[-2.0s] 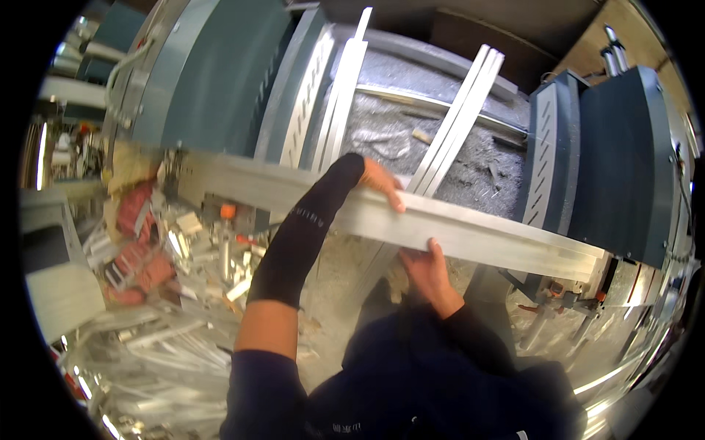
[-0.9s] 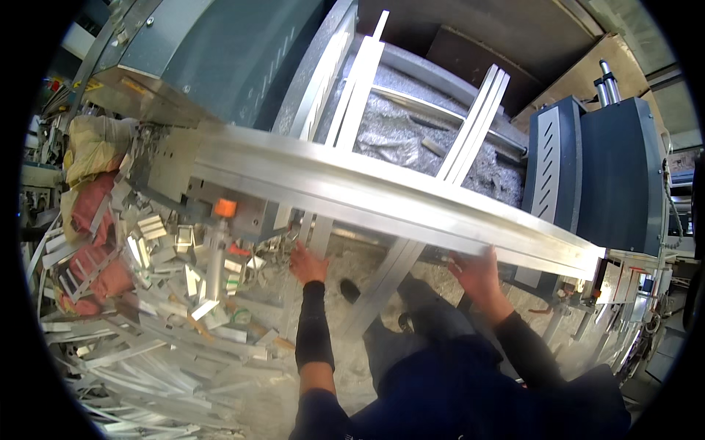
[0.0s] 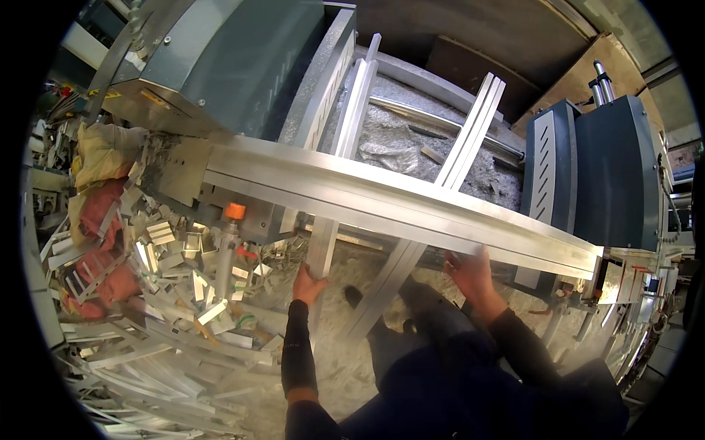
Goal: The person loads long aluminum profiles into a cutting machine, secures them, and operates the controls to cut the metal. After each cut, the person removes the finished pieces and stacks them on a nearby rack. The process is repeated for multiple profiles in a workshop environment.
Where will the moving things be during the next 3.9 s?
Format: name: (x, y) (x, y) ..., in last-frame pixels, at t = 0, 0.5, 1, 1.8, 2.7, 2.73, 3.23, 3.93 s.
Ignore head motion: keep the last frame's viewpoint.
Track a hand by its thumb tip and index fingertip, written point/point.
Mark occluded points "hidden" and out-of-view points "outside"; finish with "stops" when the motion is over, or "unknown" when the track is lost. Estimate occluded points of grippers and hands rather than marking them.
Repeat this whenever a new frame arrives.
bundle of aluminum profiles: (399, 205) (431, 214) (431, 214) (431, 214) (431, 214) (431, 214) (412, 221) (373, 215)
bundle of aluminum profiles: (339, 159) (324, 281) (309, 362) (298, 384) (316, 301) (321, 288) (361, 159) (355, 149)
left hand: (327, 281)/(308, 266) (309, 378)/(298, 358) outside outside (312, 367)/(285, 343) (315, 357)/(288, 332) (348, 231)/(334, 211) (366, 239)/(392, 216)
right hand: (485, 246)/(461, 238) (342, 299)/(347, 287) (314, 324)/(307, 320) (302, 349)/(299, 341) (399, 358)/(397, 341) (409, 358)/(409, 339) (531, 282)/(537, 231) (525, 244)/(520, 219)

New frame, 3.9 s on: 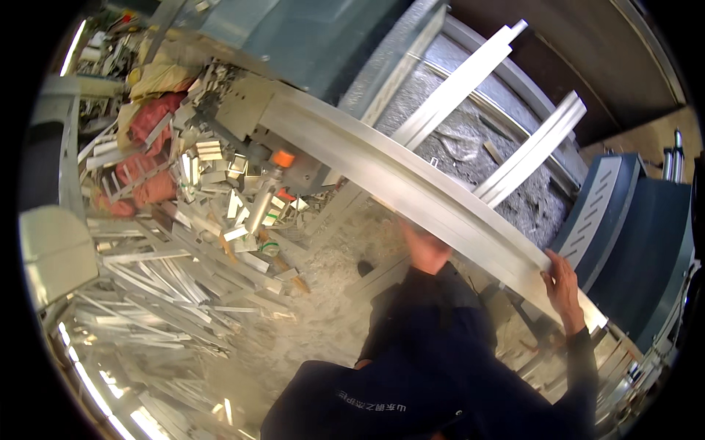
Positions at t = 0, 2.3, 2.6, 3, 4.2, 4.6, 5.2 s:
bundle of aluminum profiles: (416, 196) (442, 171) (455, 153) hidden (422, 157) stops
bundle of aluminum profiles: (419, 126) (414, 127) (427, 113) (427, 139) (183, 390) (213, 399) (231, 346)
left hand: (403, 217)/(434, 202) (434, 176)/(416, 172) (424, 180)/(419, 171) (449, 189)/(457, 181) (229, 397)/(181, 392) (247, 394)/(194, 387) (249, 393)/(206, 379)
right hand: (544, 279)/(549, 254) (440, 125)/(417, 114) (431, 121)/(406, 115) (456, 134)/(422, 114) outside outside (273, 346)/(262, 336)

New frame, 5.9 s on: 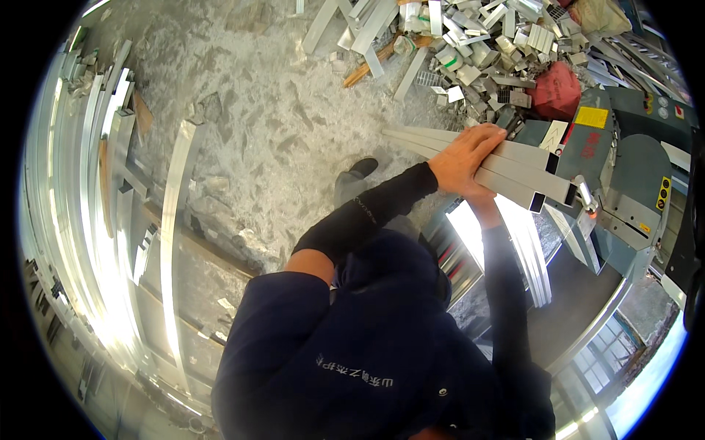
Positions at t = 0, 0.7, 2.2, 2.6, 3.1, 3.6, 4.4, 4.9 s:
bundle of aluminum profiles: (490, 163) (540, 342) (532, 270) (527, 269) (532, 272) (521, 292) (495, 323) (497, 320)
left hand: (490, 193)/(503, 131) (497, 221)/(506, 237) (551, 266)/(547, 268) (552, 263)/(547, 266) (547, 270)/(540, 275) (537, 272)/(548, 283) (524, 283)/(533, 300) (522, 285)/(531, 302)
right hand: (466, 158)/(490, 141) (531, 406)/(550, 384) (469, 335)/(467, 341) (464, 330)/(463, 336) (470, 337)/(467, 344) (478, 326)/(474, 332) (466, 355)/(461, 348) (462, 353)/(457, 348)

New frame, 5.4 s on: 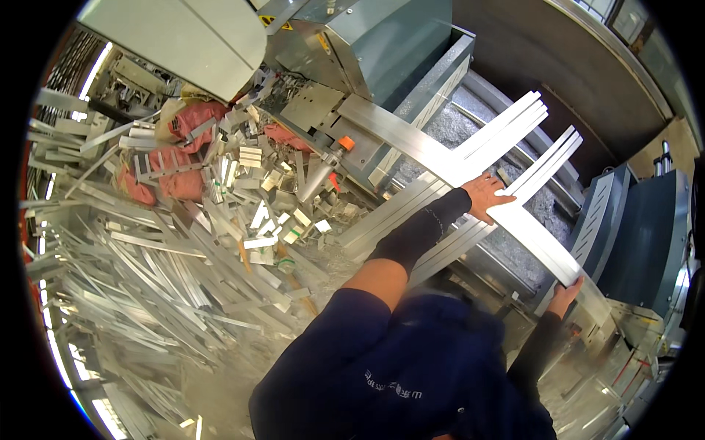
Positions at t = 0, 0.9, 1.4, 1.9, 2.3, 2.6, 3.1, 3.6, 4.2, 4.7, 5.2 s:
bundle of aluminum profiles: (474, 189) (486, 185) (495, 210) (529, 221) (538, 221) (534, 228) (530, 220) (528, 221) (516, 211) stops
left hand: (491, 224)/(514, 197) (510, 234)/(536, 209) (510, 249)/(532, 222) (509, 222)/(534, 199) (510, 221)/(531, 194) (514, 233)/(535, 207) (512, 226)/(531, 201) (516, 231)/(534, 205) stops
right hand: (576, 276)/(577, 271) (569, 283)/(586, 275) (567, 283)/(576, 280) outside (481, 435)/(490, 436) outside outside/(483, 439) outside/(479, 438) outside/(486, 438) stops

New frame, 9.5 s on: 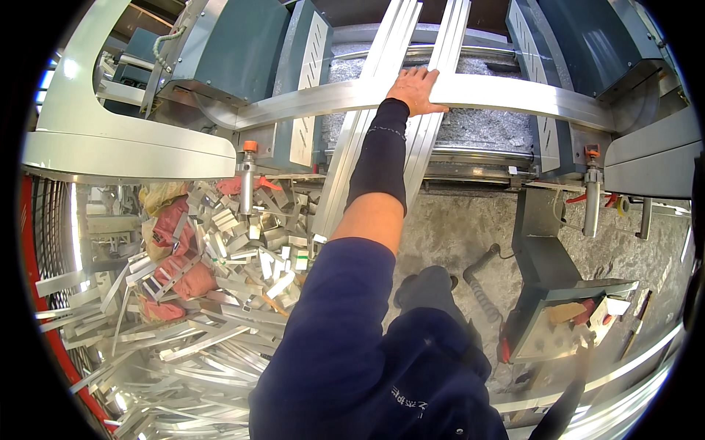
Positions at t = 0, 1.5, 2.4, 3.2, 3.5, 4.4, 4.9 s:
bundle of aluminum profiles: (424, 90) (447, 86) (439, 78) (445, 91) (447, 92) (319, 201) (296, 298)
short aluminum offcut: hidden hidden hidden hidden hidden (623, 133) (324, 110)
left hand: (444, 110)/(435, 73) (430, 103)/(425, 67) (426, 95)/(420, 60) (433, 108)/(429, 73) (432, 113)/(430, 74) (334, 222)/(318, 173) (306, 316)/(279, 288)
right hand: (580, 350)/(592, 335) (537, 347)/(532, 357) (545, 341)/(532, 351) (575, 318)/(576, 323) (608, 252)/(608, 255) (621, 127)/(622, 129) (303, 91)/(315, 108)

